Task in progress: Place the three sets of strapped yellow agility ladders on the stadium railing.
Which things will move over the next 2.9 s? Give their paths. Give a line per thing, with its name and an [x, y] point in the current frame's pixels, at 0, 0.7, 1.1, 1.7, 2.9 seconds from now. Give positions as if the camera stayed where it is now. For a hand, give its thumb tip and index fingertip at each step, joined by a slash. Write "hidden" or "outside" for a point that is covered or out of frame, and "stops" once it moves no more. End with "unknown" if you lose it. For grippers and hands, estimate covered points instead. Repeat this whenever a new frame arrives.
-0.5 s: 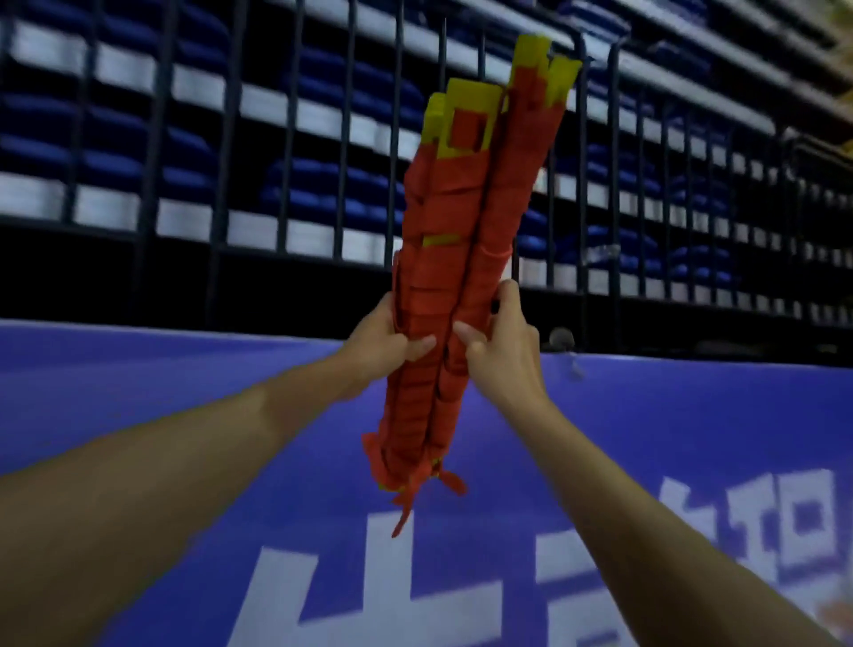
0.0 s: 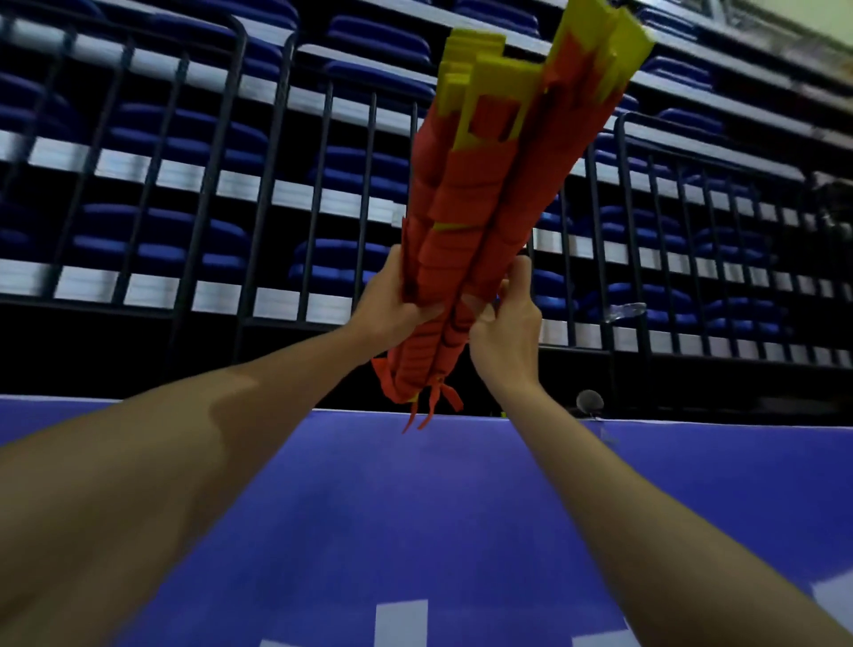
bundle of yellow agility ladders with red straps: [473, 227] [433, 324] [445, 370] [445, 393] [416, 398]
left hand: [445, 307]/[429, 250] [413, 374]/[401, 333] [417, 412]/[413, 396] [441, 412]/[424, 373] [411, 403]/[406, 378]
right hand: [482, 302]/[485, 284] [433, 376]/[432, 344] [430, 401]/[429, 388] [457, 407]/[464, 388] [422, 397]/[430, 397]

